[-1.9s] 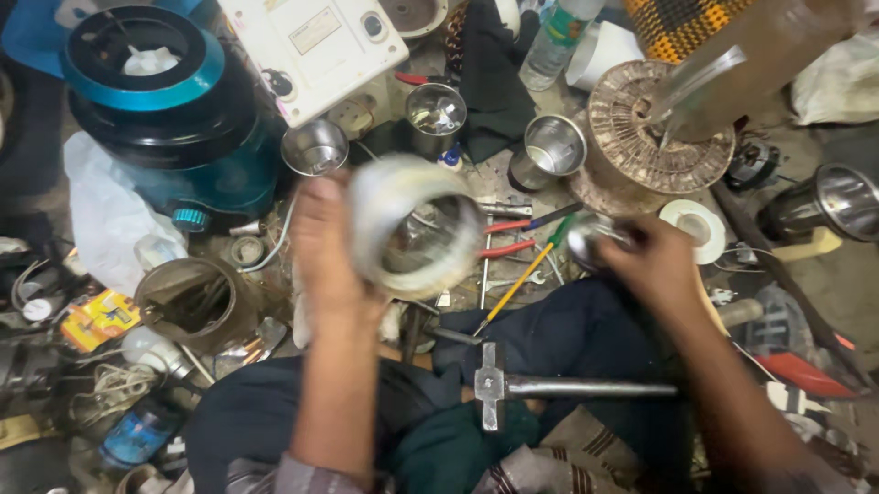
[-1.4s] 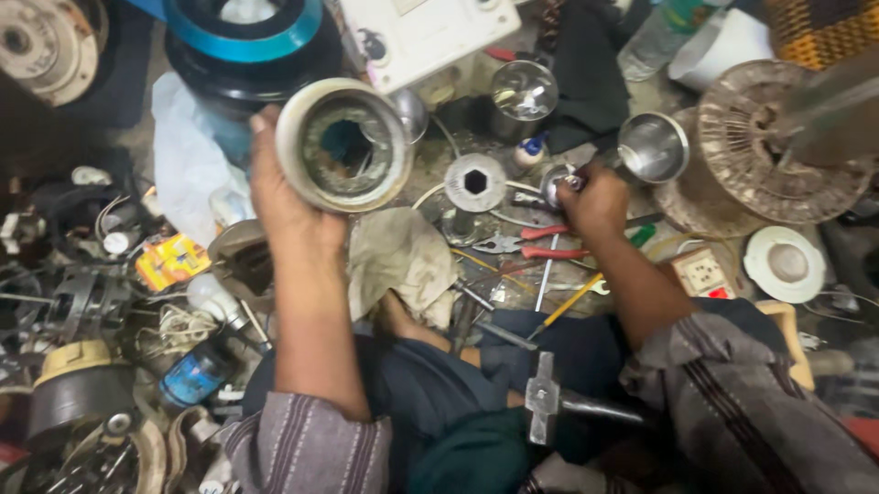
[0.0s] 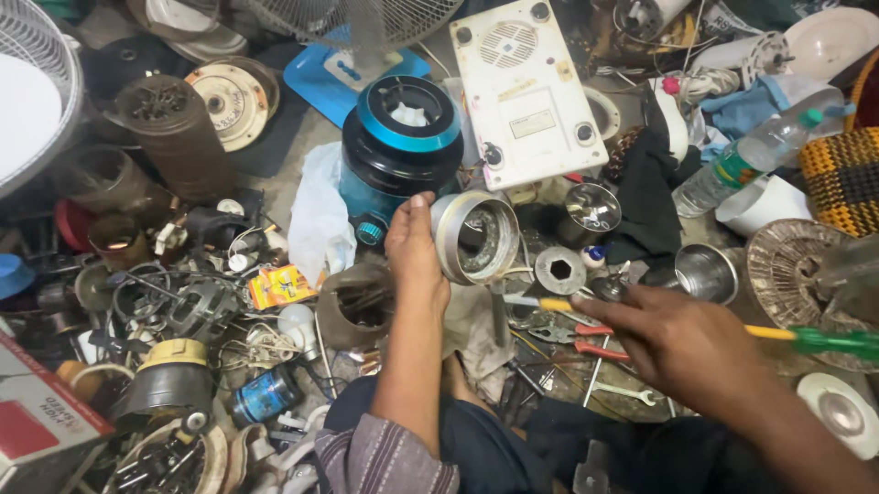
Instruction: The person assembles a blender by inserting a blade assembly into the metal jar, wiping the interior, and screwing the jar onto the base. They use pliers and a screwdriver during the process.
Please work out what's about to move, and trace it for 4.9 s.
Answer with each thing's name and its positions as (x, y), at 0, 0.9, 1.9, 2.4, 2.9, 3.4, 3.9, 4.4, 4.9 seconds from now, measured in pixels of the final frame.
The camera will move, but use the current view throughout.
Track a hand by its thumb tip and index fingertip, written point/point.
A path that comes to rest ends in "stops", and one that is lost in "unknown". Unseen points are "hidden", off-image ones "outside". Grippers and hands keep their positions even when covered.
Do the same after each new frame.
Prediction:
metal blender jar base collar: (475, 237) (475, 246) (494, 244) (481, 239) (485, 238) (489, 254) (494, 262) (486, 254) (476, 243)
yellow and green screwdriver: (714, 327) (681, 330) (637, 363) (625, 357) (629, 341) (682, 307) (688, 280) (687, 288) (674, 341)
left hand: (413, 197)/(428, 196) (417, 203)/(433, 201) (424, 215)/(441, 207) (415, 218)/(430, 209) (423, 219)/(438, 212) (438, 211)/(455, 211) (445, 208)/(459, 210) (434, 205)/(450, 206) (420, 200)/(433, 199)
right hand: (611, 344)/(573, 303) (593, 314)/(551, 265) (555, 312)/(529, 273) (554, 314)/(531, 272) (557, 312)/(531, 271) (594, 312)/(545, 273) (594, 297)/(550, 271) (612, 308)/(552, 277) (592, 330)/(551, 282)

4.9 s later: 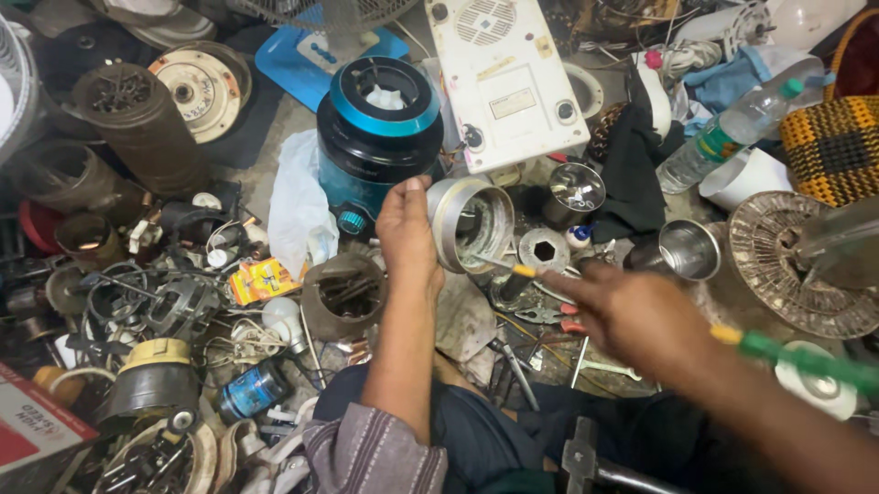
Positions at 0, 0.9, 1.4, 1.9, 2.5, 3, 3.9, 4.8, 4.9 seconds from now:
metal blender jar base collar: (471, 225) (470, 218) (479, 224) (489, 231) (535, 230) (451, 195) (414, 179) (468, 272) (472, 273)
yellow and green screwdriver: (673, 318) (704, 312) (692, 338) (716, 321) (737, 306) (690, 360) (662, 340) stops
dirty beige rag: (464, 320) (464, 320) (464, 320) (464, 320) (464, 320) (464, 320) (464, 320) (482, 305) (481, 310)
left hand: (413, 182)/(427, 181) (425, 185)/(433, 180) (432, 189)/(440, 184) (449, 193)/(459, 189) (575, 262)/(588, 254) (395, 165)/(409, 154) (345, 164)/(356, 159) (440, 226)/(447, 230) (437, 227)/(444, 229)
right hand: (589, 310)/(548, 263) (578, 312)/(553, 250) (590, 309)/(549, 269) (583, 295)/(557, 269) (746, 333)/(738, 300) (621, 328)/(615, 315) (560, 322)/(560, 303) (498, 306)/(493, 296) (493, 300)/(488, 287)

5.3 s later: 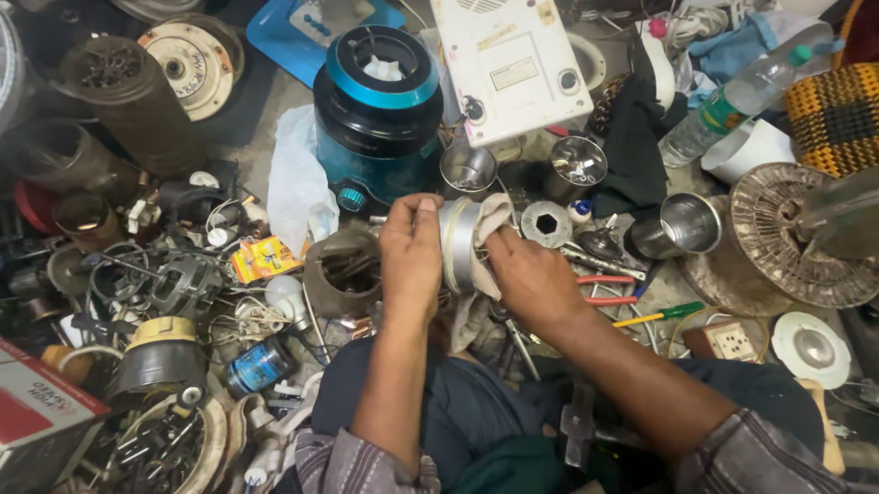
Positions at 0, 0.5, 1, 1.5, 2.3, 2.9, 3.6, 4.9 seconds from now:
metal blender jar base collar: (463, 246) (485, 236) (428, 210) (489, 203) (545, 220) (498, 214) (493, 215) (511, 209)
dirty beige rag: (483, 268) (492, 293) (471, 328) (527, 356) stops
thin rubber gasket ring: hidden hidden (558, 371) (578, 344) (614, 293) (616, 208) (514, 204) (518, 204)
left hand: (428, 200)/(440, 202) (444, 215)/(452, 202) (371, 188)/(378, 174) (397, 175)/(413, 161) (531, 212)/(550, 195) (435, 188)/(444, 178) (432, 188)/(443, 177) (477, 206)/(476, 175)
right hand: (499, 262)/(496, 243) (494, 282)/(494, 280) (529, 329)/(527, 328) (534, 289)/(530, 221) (644, 289)/(631, 274) (590, 207)/(603, 201) (549, 229)/(555, 217) (534, 185)/(543, 166)

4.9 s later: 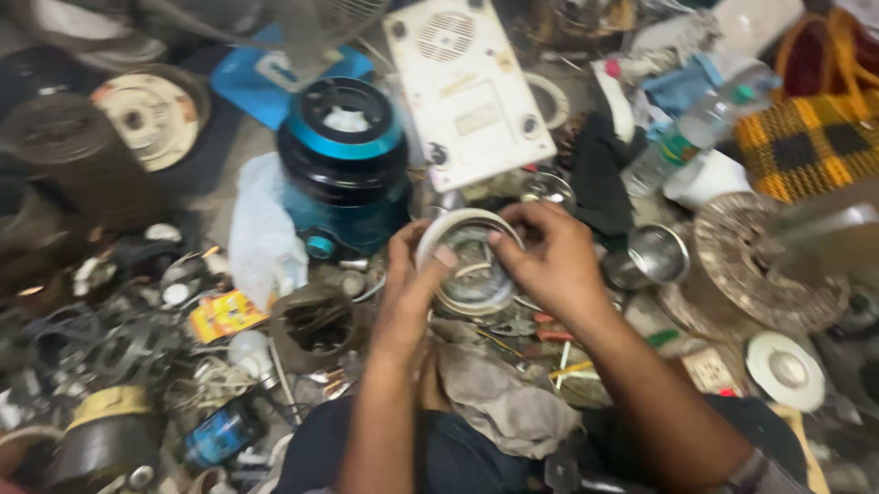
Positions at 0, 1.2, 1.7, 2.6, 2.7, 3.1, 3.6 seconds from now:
metal blender jar base collar: (470, 261) (427, 230) (434, 233) (456, 243) (456, 244) (459, 251) (500, 275)
steel blade assembly: hidden (574, 264) (582, 283) (464, 237) (465, 237) (463, 247) (514, 274)
left hand: (435, 260)/(433, 227) (368, 236)/(402, 210) (371, 239)/(409, 209) (398, 249)/(441, 229) (399, 249)/(439, 229) (402, 251)/(448, 231) (449, 278)/(488, 261)
right hand: (490, 236)/(498, 217) (582, 266)/(591, 227) (586, 273)/(592, 266) (462, 264)/(474, 248) (462, 263)/(473, 249) (486, 273)/(490, 247) (558, 290)/(562, 263)

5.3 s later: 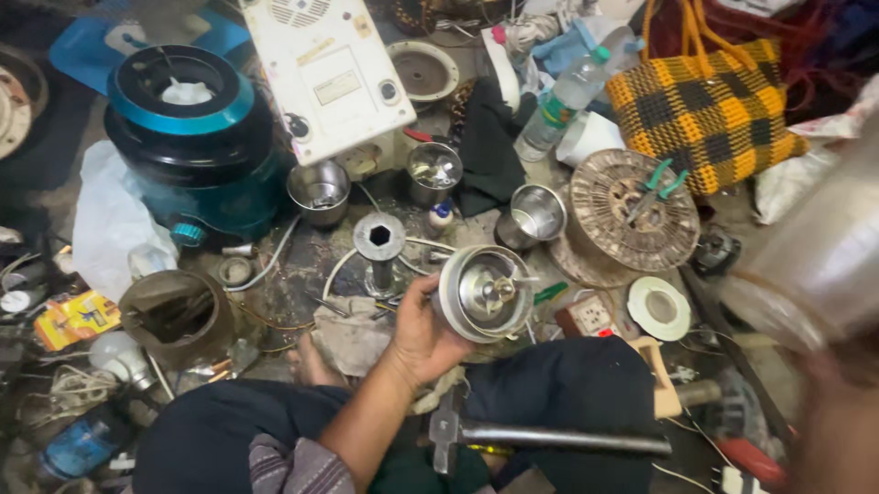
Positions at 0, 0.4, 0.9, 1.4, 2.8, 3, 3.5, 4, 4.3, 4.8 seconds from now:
metal blender jar base collar: (485, 292) (477, 296) (446, 296) (456, 290) (448, 282) (448, 286) (453, 287) (448, 275) (448, 272) (451, 280)
translucent plastic blender jar: (813, 247) (705, 201) (596, 245) (597, 268) (570, 271) (574, 278) (577, 277) (574, 258) (579, 257) (579, 282)
left hand: (438, 275)/(487, 268) (431, 277)/(481, 270) (417, 273)/(471, 264) (427, 266)/(474, 265) (420, 253)/(466, 258) (419, 250)/(470, 265) (427, 248)/(470, 265) (418, 248)/(468, 256) stops
right hand: outside (638, 304)/(655, 230) (567, 320)/(588, 279) (679, 319)/(710, 148) (638, 337)/(675, 140) (651, 362)/(652, 164) (649, 356)/(641, 172) (641, 321)/(683, 134) (671, 264)/(710, 146) (688, 353)/(683, 165)

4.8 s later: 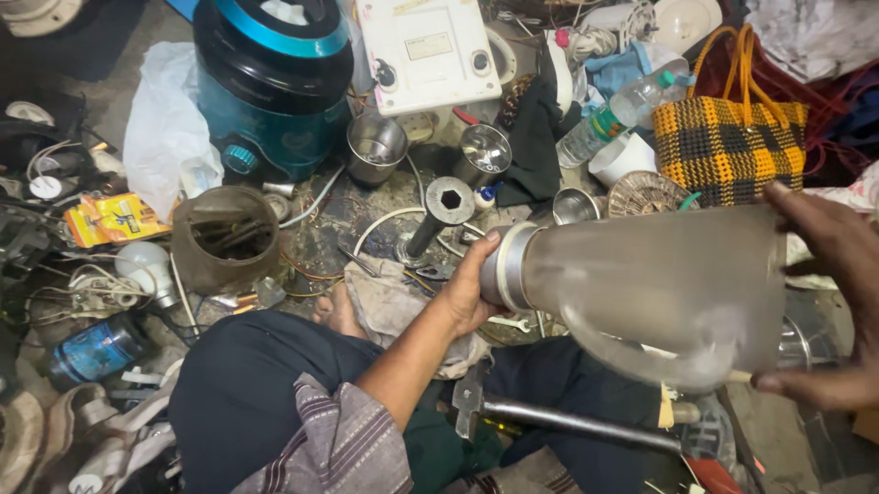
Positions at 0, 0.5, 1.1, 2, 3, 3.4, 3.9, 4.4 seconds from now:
metal blender jar base collar: (508, 266) (507, 264) (515, 273) (531, 274) (571, 249) (578, 237) (551, 236) (550, 249)
translucent plastic blender jar: (659, 285) (655, 272) (658, 299) (715, 284) (780, 220) (822, 218) (747, 218) (701, 194)
left hand: (489, 232)/(525, 242) (488, 230)/(526, 241) (497, 240)/(530, 248) (515, 239)/(547, 239) (547, 200)/(599, 206) (554, 189)/(591, 188) (532, 193)/(554, 198) (527, 211)/(558, 215)
right hand: (759, 363)/(789, 197) (758, 354)/(795, 201) (738, 383)/(771, 212) (794, 363)/(823, 226) outside/(863, 257) outside (847, 263)/(813, 287) (865, 224)/(796, 240)

